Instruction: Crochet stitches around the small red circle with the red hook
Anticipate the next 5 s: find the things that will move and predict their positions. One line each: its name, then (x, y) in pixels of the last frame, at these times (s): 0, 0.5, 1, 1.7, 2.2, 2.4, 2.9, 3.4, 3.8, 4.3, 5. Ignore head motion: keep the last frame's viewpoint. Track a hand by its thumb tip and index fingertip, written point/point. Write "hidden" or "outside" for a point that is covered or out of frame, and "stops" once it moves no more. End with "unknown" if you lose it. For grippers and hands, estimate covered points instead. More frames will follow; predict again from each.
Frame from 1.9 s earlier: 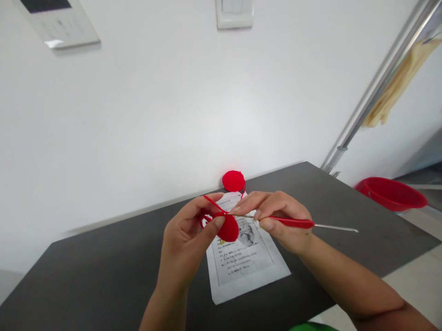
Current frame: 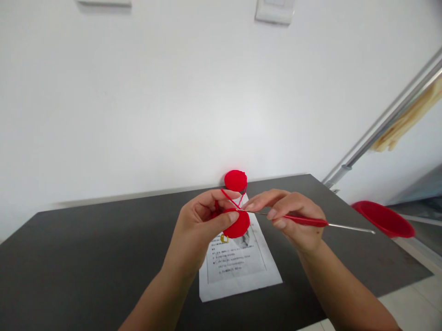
red-handled crochet hook: (303, 221) (313, 226) (306, 234) (313, 254) (321, 273) (320, 272) (290, 239) (274, 237) (281, 223) (292, 198) (284, 222)
small red crocheted circle: (237, 223) (237, 220) (234, 215) (243, 219) (256, 230) (259, 229) (233, 209) (241, 210) (223, 199) (233, 215) (229, 221)
left hand: (241, 212)/(238, 198) (239, 209)/(238, 198) (234, 205)/(234, 201) (234, 222)/(250, 234) (244, 238)/(263, 253) (247, 234)/(263, 239) (231, 202)/(226, 184) (240, 197)/(230, 182) (220, 194)/(221, 196) (236, 205)/(231, 197) (242, 216)/(236, 196)
right hand: (271, 224)/(269, 222) (270, 223)/(268, 227) (261, 219)/(258, 228) unknown

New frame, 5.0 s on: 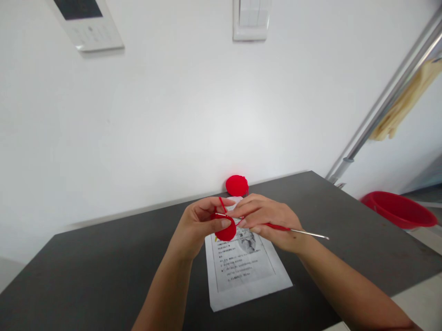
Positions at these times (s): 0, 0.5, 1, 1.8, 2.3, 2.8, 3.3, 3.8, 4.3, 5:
red-handled crochet hook: (274, 226) (274, 226) (266, 239) (280, 243) (287, 238) (286, 221) (277, 236) (280, 237) (281, 220) (288, 218)
small red crocheted circle: (225, 229) (225, 219) (230, 221) (216, 231) (206, 229) (221, 232) (233, 235) (235, 235) (235, 233) (232, 240)
left hand: (236, 224)/(231, 205) (231, 214)/(228, 194) (240, 218)/(237, 196) (226, 229)/(234, 205) (215, 224)/(227, 209) (233, 227)/(231, 217) (249, 227)/(241, 208) (250, 225)/(244, 206) (238, 221)/(235, 213) (233, 225)/(235, 220)
right hand: (252, 231)/(240, 232) (250, 222)/(239, 225) (241, 226)/(234, 223) (250, 239)/(240, 241) (262, 242)/(249, 244) (265, 228)/(259, 226) (251, 242)/(253, 236) (250, 232)/(240, 229) (253, 223)/(247, 219) (266, 225)/(258, 231)

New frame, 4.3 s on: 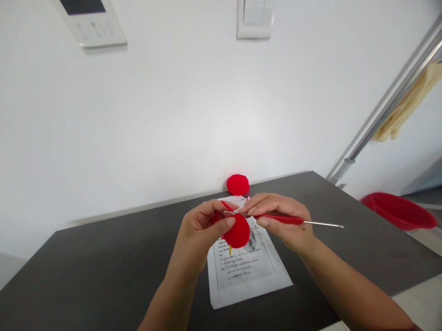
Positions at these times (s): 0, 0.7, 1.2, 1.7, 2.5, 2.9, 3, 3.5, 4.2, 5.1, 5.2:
red-handled crochet hook: (283, 219) (291, 217) (302, 228) (301, 233) (282, 236) (262, 237) (261, 235) (279, 219) (280, 225) (272, 225) (267, 231)
small red crocheted circle: (237, 232) (234, 238) (236, 234) (236, 232) (238, 223) (233, 215) (232, 212) (227, 211) (228, 221) (229, 212) (230, 209)
left hand: (240, 220)/(236, 212) (234, 224)/(236, 218) (230, 222)/(235, 218) (229, 219)/(239, 214) (232, 212)/(230, 196) (236, 205)/(229, 190) (230, 205)/(227, 190) (223, 205)/(227, 202) (231, 212)/(227, 213) (233, 208)/(231, 192) (233, 207)/(231, 192)
right hand: (255, 222)/(249, 217) (268, 224)/(260, 229) (264, 224)/(260, 233) (261, 226)/(258, 235) (250, 230)/(243, 224) (240, 222)/(234, 216) (239, 218)/(233, 215) (252, 215)/(243, 216) (249, 224)/(238, 223) (245, 216)/(238, 215) (242, 216)/(236, 213)

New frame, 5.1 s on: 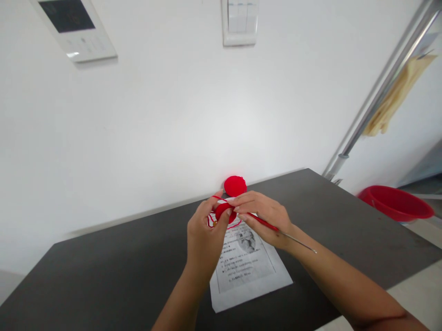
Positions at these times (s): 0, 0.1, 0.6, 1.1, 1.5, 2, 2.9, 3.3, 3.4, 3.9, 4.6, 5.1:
red-handled crochet hook: (267, 224) (261, 230) (270, 223) (273, 239) (283, 237) (290, 251) (293, 240) (280, 250) (277, 247) (283, 221) (277, 235) (277, 234)
small red crocheted circle: (226, 213) (226, 211) (226, 227) (220, 234) (207, 233) (204, 234) (204, 239) (223, 235) (224, 235) (225, 228) (227, 236) (230, 236)
left hand: (229, 209)/(226, 194) (229, 208)/(227, 194) (236, 223)/(241, 208) (231, 226)/(235, 207) (215, 225)/(226, 210) (213, 228)/(223, 215) (217, 235)/(222, 225) (237, 230)/(230, 221) (238, 228)/(233, 216) (232, 217)/(226, 209) (231, 221)/(226, 210) (231, 222)/(230, 213)
right hand: (240, 217)/(233, 216) (238, 217)/(231, 214) (239, 225)/(237, 225) (240, 237)/(235, 234) (253, 240)/(245, 240) (257, 254)/(242, 249) (261, 251)/(252, 250) (249, 243)/(240, 238) (245, 243)/(236, 235) (255, 224)/(248, 222) (249, 236)/(239, 231) (250, 237)/(240, 232)

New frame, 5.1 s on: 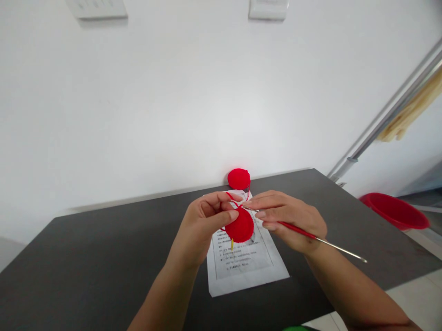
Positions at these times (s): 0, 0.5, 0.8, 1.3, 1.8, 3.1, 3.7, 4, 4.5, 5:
red-handled crochet hook: (296, 229) (297, 211) (305, 213) (298, 229) (287, 231) (290, 219) (282, 235) (287, 215) (266, 226) (279, 223)
small red crocheted circle: (240, 226) (238, 230) (239, 228) (241, 226) (245, 216) (237, 221) (233, 220) (237, 211) (236, 205) (229, 219)
left hand: (242, 213)/(241, 204) (242, 218)/(242, 208) (242, 216)/(242, 209) (238, 213)/(242, 207) (250, 205)/(242, 188) (242, 211)/(243, 198) (250, 220)/(247, 197) (248, 206)/(242, 186) (243, 200)/(238, 183) (245, 212)/(248, 197)
right hand: (263, 230)/(253, 223) (274, 221)/(266, 220) (276, 220)/(270, 225) (261, 223)/(258, 230) (252, 217)/(248, 209) (259, 222)/(246, 215) (249, 228)/(242, 225) (256, 213)/(249, 211) (245, 214)/(239, 207) (245, 222)/(241, 217)

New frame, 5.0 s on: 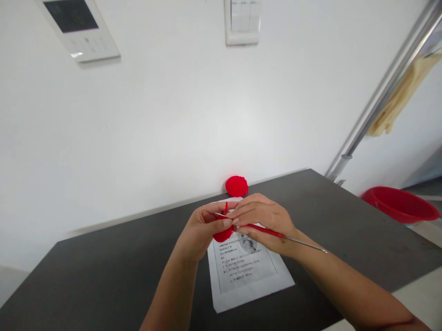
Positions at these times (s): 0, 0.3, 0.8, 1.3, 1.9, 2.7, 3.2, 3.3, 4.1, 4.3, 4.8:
red-handled crochet hook: (268, 231) (279, 236) (280, 216) (262, 210) (273, 188) (270, 196) (273, 210) (278, 208) (285, 206) (281, 210) (279, 203)
small red crocheted circle: (222, 230) (211, 226) (212, 226) (225, 210) (230, 199) (228, 210) (235, 214) (238, 209) (238, 211) (236, 217) (234, 216)
left hand: (236, 222)/(240, 207) (223, 221)/(229, 202) (222, 223)/(227, 212) (236, 209)/(232, 200) (225, 188)/(233, 185) (238, 197)/(235, 187) (242, 200)/(235, 185) (245, 200)/(238, 182) (238, 201)/(236, 188) (240, 204)/(237, 190) (233, 204)/(233, 191)
right hand: (237, 232)/(232, 228) (245, 232)/(237, 232) (256, 222)/(250, 221) (239, 208)/(230, 205) (254, 184)/(246, 185) (250, 192)/(242, 193) (244, 205)/(241, 203) (247, 201)/(244, 201) (258, 204)/(256, 201) (255, 211)/(252, 209) (256, 204)/(254, 201)

